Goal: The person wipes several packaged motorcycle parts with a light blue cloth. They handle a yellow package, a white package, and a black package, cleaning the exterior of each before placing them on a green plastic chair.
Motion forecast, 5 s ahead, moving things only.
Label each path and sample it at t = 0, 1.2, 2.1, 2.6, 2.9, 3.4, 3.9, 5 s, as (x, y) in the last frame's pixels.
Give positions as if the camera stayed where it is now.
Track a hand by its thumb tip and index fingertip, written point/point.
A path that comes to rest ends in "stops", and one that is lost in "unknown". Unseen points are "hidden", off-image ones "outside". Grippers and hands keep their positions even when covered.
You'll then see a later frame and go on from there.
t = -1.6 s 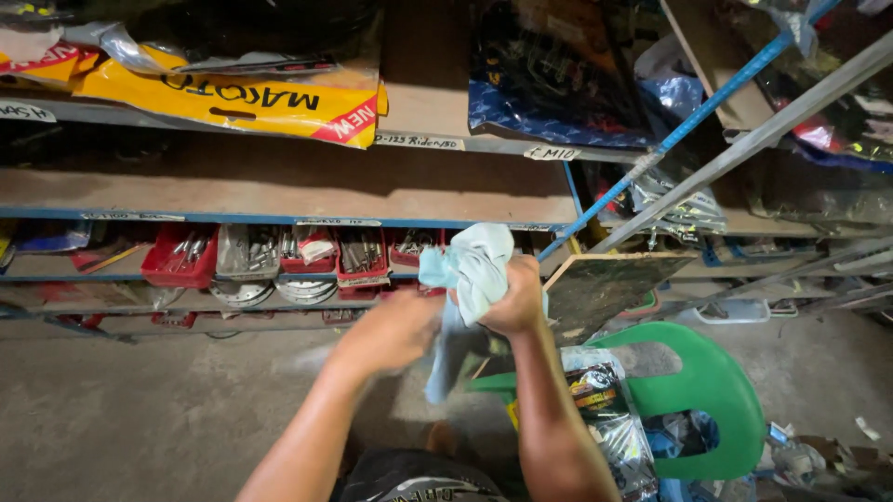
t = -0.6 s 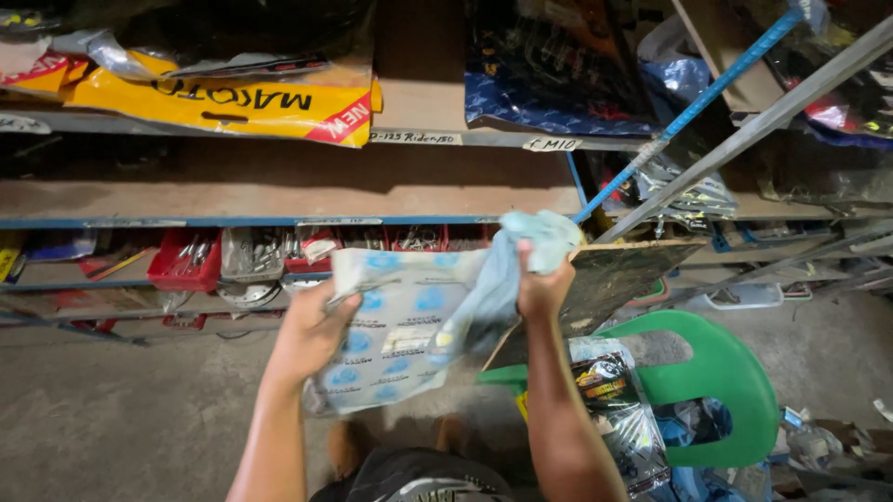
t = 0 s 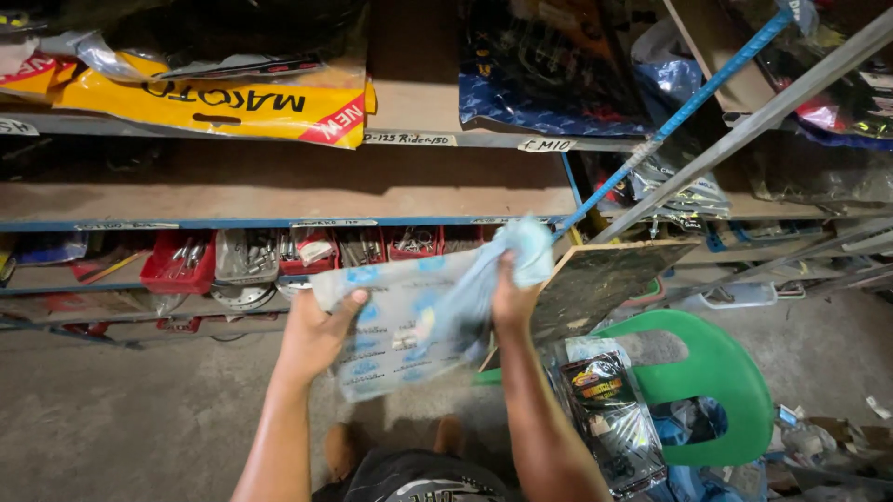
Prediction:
light blue cloth: (500, 272) (464, 278) (469, 281) (468, 286) (571, 275) (492, 279) (494, 283) (371, 327)
white plastic package with blue logos: (405, 323) (383, 336) (389, 325) (399, 324) (395, 337) (376, 317) (390, 313) (392, 343)
left hand: (368, 300)/(357, 321) (335, 277)/(342, 306) (333, 276)/(354, 279) (352, 282)/(366, 284) (289, 274)/(303, 275) (267, 264)/(279, 285) (270, 269)/(280, 296) (335, 319)/(335, 302)
right hand: (494, 242)/(525, 238) (462, 295)/(483, 273) (476, 270)/(487, 249) (471, 262)/(475, 277) (592, 243)/(599, 245) (482, 270)/(499, 257) (505, 250)/(513, 263) (341, 353)/(343, 304)

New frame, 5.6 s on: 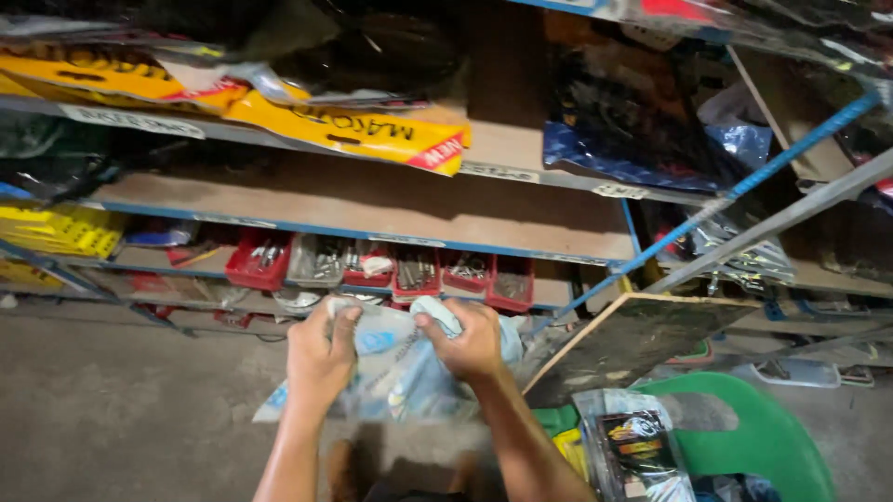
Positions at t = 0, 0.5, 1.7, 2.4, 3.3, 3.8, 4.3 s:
light blue cloth: (433, 342) (513, 299) (421, 340) (523, 303) (584, 319) (584, 314) (489, 314)
white plastic package with blue logos: (384, 365) (403, 331) (489, 281) (459, 300) (469, 374) (473, 336) (366, 372)
left hand: (354, 304)/(360, 318) (334, 268)/(338, 291) (384, 295)/(413, 295) (367, 301)/(402, 298) (447, 307)/(434, 325) (429, 302)/(432, 317) (448, 341)/(454, 327)
right hand: (410, 320)/(432, 322) (516, 282)/(532, 287) (416, 385)/(396, 316) (514, 319)/(535, 284) (534, 333)/(561, 322) (536, 334)/(558, 301) (467, 332)/(475, 283)

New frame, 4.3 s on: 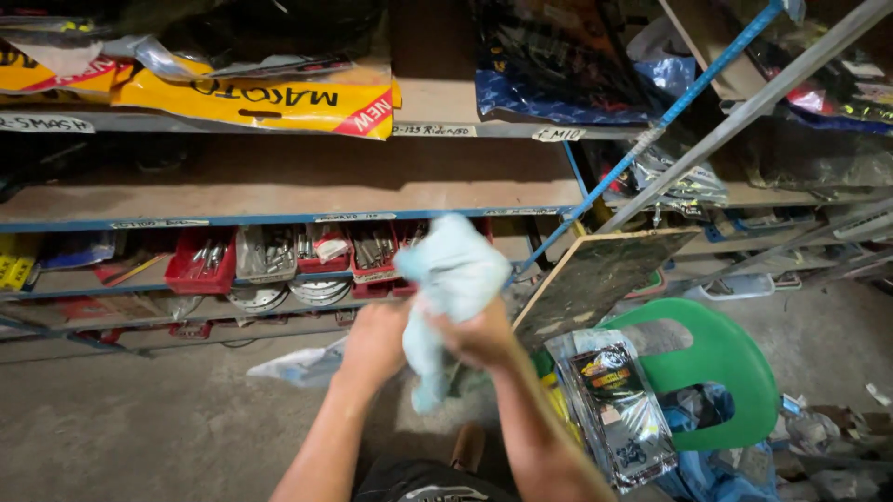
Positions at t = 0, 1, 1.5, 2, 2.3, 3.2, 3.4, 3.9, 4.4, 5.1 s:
light blue cloth: (449, 290) (441, 327) (423, 357) (438, 348) (429, 337) (474, 320) (470, 322) (438, 346) (464, 354) (415, 380)
white plastic package with blue logos: (328, 363) (342, 372) (332, 357) (382, 344) (369, 354) (380, 301) (392, 326) (402, 342) (391, 347) (404, 326)
left hand: (412, 321)/(417, 306) (409, 310)/(402, 314) (403, 312)/(403, 310) (388, 301)/(390, 303) (392, 300)/(389, 307) (294, 255)/(308, 283) (305, 261)/(322, 289) (432, 322)/(417, 311) (388, 302)/(377, 315) (410, 305)/(400, 288)
right hand: (428, 311)/(432, 259) (470, 298)/(440, 284) (422, 333)/(427, 331) (429, 337)/(435, 333) (435, 332)/(443, 329) (483, 295)/(489, 278) (471, 290)/(478, 266) (424, 341)/(429, 325) (449, 345)/(452, 334) (392, 380)/(399, 360)

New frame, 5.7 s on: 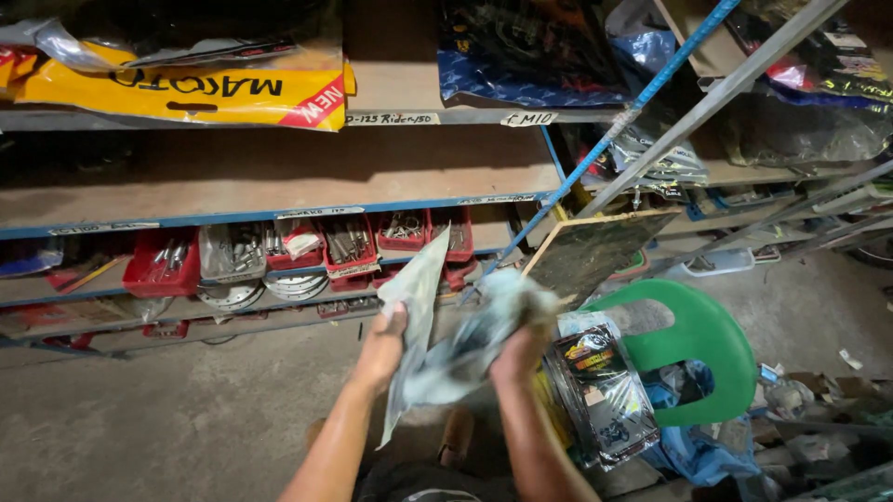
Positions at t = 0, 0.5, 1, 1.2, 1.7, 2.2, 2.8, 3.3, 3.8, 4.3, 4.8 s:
light blue cloth: (481, 335) (472, 315) (457, 331) (448, 307) (419, 282) (368, 279) (380, 278) (393, 255) (412, 263) (423, 247) (463, 257)
white plastic package with blue logos: (412, 328) (460, 349) (467, 370) (458, 349) (402, 341) (383, 377) (367, 343) (368, 385) (368, 365) (383, 356) (381, 345)
left hand: (409, 303)/(405, 310) (467, 311)/(472, 317) (445, 299)/(447, 320) (425, 287)/(441, 311) (398, 301)/(409, 322) (351, 310)/(366, 343) (352, 318)/(364, 335) (317, 300)/(336, 323) (316, 295)/(349, 288) (315, 293)/(347, 285) (269, 299)/(332, 292)
right hand: (443, 341)/(465, 321) (439, 325)/(472, 298) (459, 309)/(459, 292) (453, 301)/(486, 279) (405, 307)/(432, 279) (362, 303)/(370, 280) (374, 305)/(395, 281) (357, 291)/(394, 261) (375, 313)/(389, 281) (398, 303)/(424, 261) (436, 249)/(470, 238)

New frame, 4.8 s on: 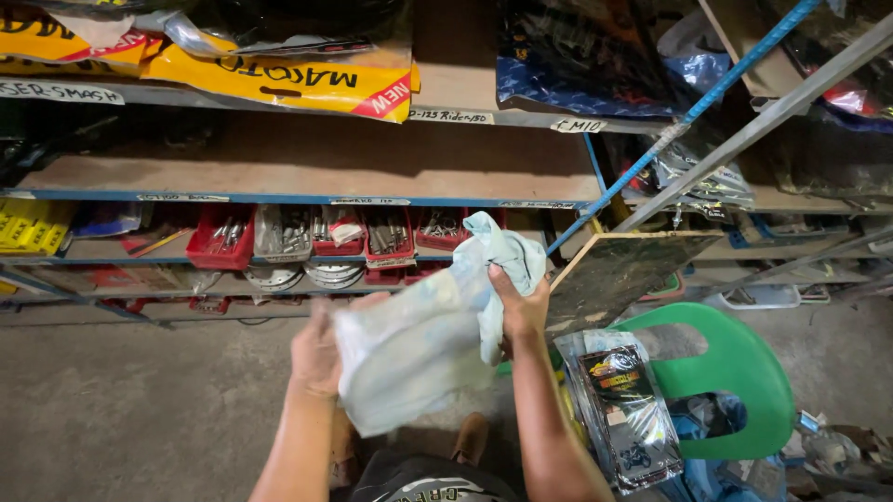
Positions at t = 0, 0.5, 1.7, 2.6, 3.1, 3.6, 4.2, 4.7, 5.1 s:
light blue cloth: (500, 272) (422, 315) (453, 273) (450, 274) (481, 290) (418, 322) (489, 263) (517, 262) (470, 294)
white plastic package with blue logos: (416, 351) (401, 392) (399, 357) (382, 364) (399, 363) (424, 397) (425, 385) (440, 365) (423, 381)
left hand: (316, 299)/(373, 298) (423, 388)/(431, 376) (380, 330)/(418, 293) (355, 324)/(368, 309) (334, 318)/(352, 305) (426, 390)/(411, 386) (433, 358)/(421, 371) (418, 358)/(405, 369) (433, 357)/(436, 341)
right hand: (475, 262)/(506, 254) (435, 330)/(430, 296) (448, 293)/(476, 273) (441, 290)/(453, 265) (469, 273)/(481, 284) (421, 323)/(432, 313) (505, 270)/(513, 255) (519, 266)/(533, 258) (472, 279)/(479, 278)

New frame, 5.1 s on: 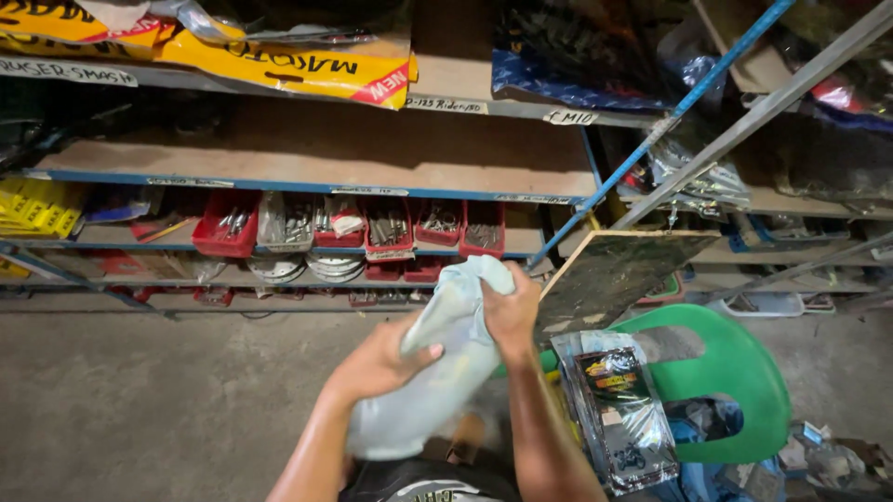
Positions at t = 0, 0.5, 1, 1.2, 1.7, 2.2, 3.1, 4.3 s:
light blue cloth: (474, 290) (470, 276) (493, 244) (452, 306) (470, 307) (535, 272) (430, 252) (380, 218)
white plastic package with blue logos: (426, 374) (420, 368) (447, 364) (461, 286) (491, 315) (446, 355) (344, 301) (271, 233)
left hand: (437, 349)/(440, 334) (414, 303)/(414, 338) (406, 302)/(415, 314) (416, 308)/(426, 313) (426, 320)/(438, 304) (393, 329)/(411, 330) (276, 257)/(286, 269) (168, 202)/(193, 218)
right hand: (477, 275)/(483, 274) (479, 288)/(493, 268) (487, 288)/(514, 265) (435, 369)/(445, 319) (430, 353)/(449, 318) (500, 303)/(520, 286) (399, 251)/(423, 235) (345, 237)/(377, 214)

